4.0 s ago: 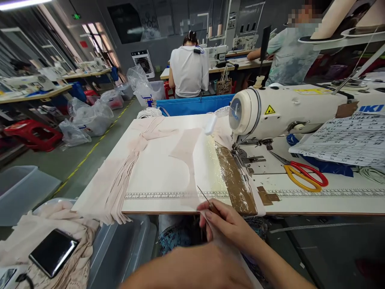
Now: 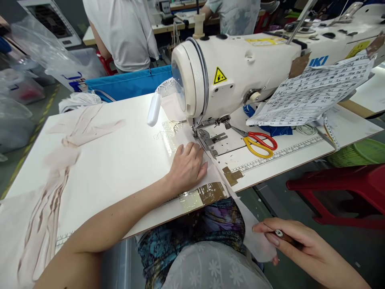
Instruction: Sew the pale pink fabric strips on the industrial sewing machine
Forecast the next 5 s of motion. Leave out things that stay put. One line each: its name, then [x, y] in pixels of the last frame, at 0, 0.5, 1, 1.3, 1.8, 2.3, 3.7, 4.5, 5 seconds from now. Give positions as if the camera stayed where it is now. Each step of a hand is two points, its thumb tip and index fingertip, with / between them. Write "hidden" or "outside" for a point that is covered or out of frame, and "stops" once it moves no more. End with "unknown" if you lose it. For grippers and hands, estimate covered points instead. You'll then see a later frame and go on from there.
wooden-handled awl: [284, 237] [264, 217] [248, 202] [238, 204] [239, 202] [244, 204] [274, 212] [208, 152] [207, 149]
pale pink fabric strip: [232, 195] [225, 184] [219, 176] [212, 178] [213, 176] [213, 177] [227, 202] [207, 175] [205, 173]
left hand: [207, 162]/[204, 152] [210, 163]/[202, 152] [201, 156]/[200, 149] [195, 151]/[196, 149] [199, 151]/[199, 147] [199, 154]/[200, 147] [195, 146]/[198, 145] [196, 140]/[195, 142] [195, 141]/[194, 141]
right hand: [268, 235]/[255, 231] [250, 216]/[238, 216] [235, 203]/[226, 200] [229, 203]/[222, 199] [230, 200]/[223, 200] [234, 201]/[226, 203] [247, 208]/[232, 206] [213, 156]/[208, 151] [211, 156]/[207, 150]

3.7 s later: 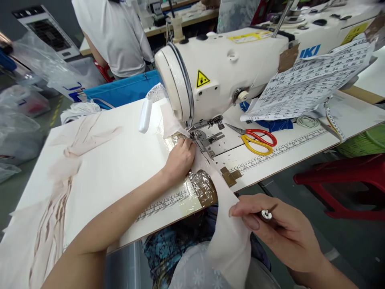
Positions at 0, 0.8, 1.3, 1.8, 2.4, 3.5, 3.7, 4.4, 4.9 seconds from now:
wooden-handled awl: [266, 216] [205, 153] [203, 151] [203, 150] [227, 182] [250, 205] [240, 206] [233, 186] [227, 181]
pale pink fabric strip: [224, 205] [205, 177] [203, 175] [202, 174] [216, 183] [223, 189] [221, 195] [216, 186] [213, 186]
right hand: [241, 212]/[224, 211] [210, 157]/[205, 152] [208, 157]/[204, 151] [207, 157]/[204, 151] [228, 185]/[219, 183] [244, 210]/[234, 209] [238, 207]/[227, 208] [230, 187]/[221, 184] [226, 181]/[217, 178]

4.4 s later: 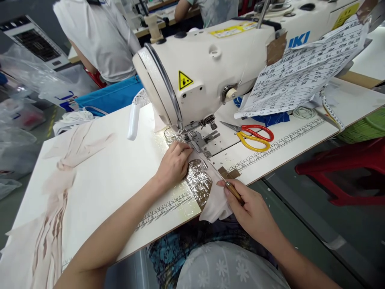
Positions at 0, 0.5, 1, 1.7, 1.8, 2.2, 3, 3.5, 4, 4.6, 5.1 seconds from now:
wooden-handled awl: [230, 188] [225, 183] [217, 172] [209, 167] [209, 169] [190, 205] [206, 160] [202, 156] [201, 154] [201, 153] [224, 187]
pale pink fabric strip: [214, 189] [210, 189] [205, 185] [198, 180] [197, 181] [185, 192] [193, 171] [191, 167] [191, 168] [190, 168] [201, 185]
left hand: [187, 155]/[196, 151] [183, 155]/[194, 150] [183, 156]/[192, 149] [185, 155]/[189, 147] [185, 155]/[190, 146] [192, 154]/[191, 147] [184, 145]/[187, 148] [184, 145]/[186, 147] [184, 146]/[186, 146] [181, 146]/[184, 147] [184, 155]/[193, 151]
right hand: [227, 189]/[219, 186] [223, 184]/[214, 180] [215, 174]/[208, 172] [208, 170]/[202, 166] [207, 172]/[200, 168] [195, 207]/[183, 200] [209, 163]/[206, 158] [205, 159]/[201, 157] [204, 158]/[201, 155] [204, 158]/[201, 156] [226, 190]/[220, 187]

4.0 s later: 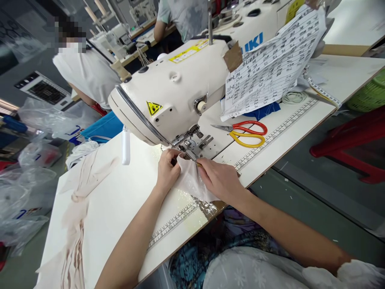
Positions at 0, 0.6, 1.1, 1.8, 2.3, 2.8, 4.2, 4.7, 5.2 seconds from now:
wooden-handled awl: [197, 163] [197, 162] [224, 193] [235, 202] [226, 193] [219, 186] [209, 185] [220, 187] [232, 179]
pale pink fabric strip: [190, 178] [189, 178] [202, 194] [209, 198] [210, 195] [210, 193] [198, 184] [198, 174] [171, 158]
left hand: [180, 158]/[182, 158] [177, 159]/[181, 158] [181, 166]/[189, 161] [190, 172]/[193, 159] [191, 171]/[191, 157] [193, 175]/[194, 159] [189, 172]/[191, 160] [192, 175]/[194, 162] [192, 177]/[194, 163]
right hand: [200, 167]/[198, 163] [200, 166]/[198, 164] [227, 195]/[221, 193] [237, 203]/[225, 197] [230, 196]/[222, 191] [225, 190]/[217, 186] [213, 189]/[207, 184] [223, 190]/[215, 186] [230, 183]/[226, 179]

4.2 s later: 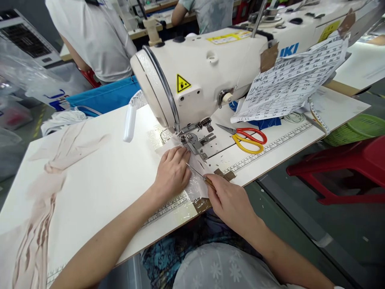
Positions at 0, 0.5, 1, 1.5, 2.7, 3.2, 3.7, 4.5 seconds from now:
wooden-handled awl: [206, 179] [216, 182] [229, 178] [229, 178] [200, 175] [191, 164] [200, 169] [215, 213]
pale pink fabric strip: [194, 177] [194, 168] [170, 147] [168, 144] [163, 135] [161, 133] [163, 129] [160, 135]
left hand: [187, 164]/[191, 153] [190, 167]/[193, 155] [189, 169]/[193, 156] [193, 170]/[194, 156] [186, 162]/[188, 151] [185, 160]/[188, 150] [180, 156]/[185, 148] [212, 209]/[213, 204]
right hand: [210, 184]/[203, 178] [219, 186]/[212, 181] [227, 181]/[223, 177] [227, 181]/[223, 176] [195, 173]/[190, 169] [193, 170]/[191, 166] [208, 180]/[199, 170] [215, 214]/[207, 211]

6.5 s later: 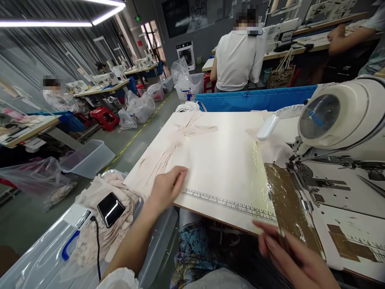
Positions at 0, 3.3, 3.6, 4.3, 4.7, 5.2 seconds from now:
wooden-handled awl: [283, 239] hidden outside outside outside outside
pale pink fabric strip: [168, 161] [330, 260] [329, 256] [341, 256] [333, 239] [326, 231]
left hand: [181, 173]/[184, 171] [299, 191]/[296, 174] [300, 199]/[300, 185] [303, 200]/[300, 187] [306, 200]/[300, 186] [298, 191]/[298, 183]

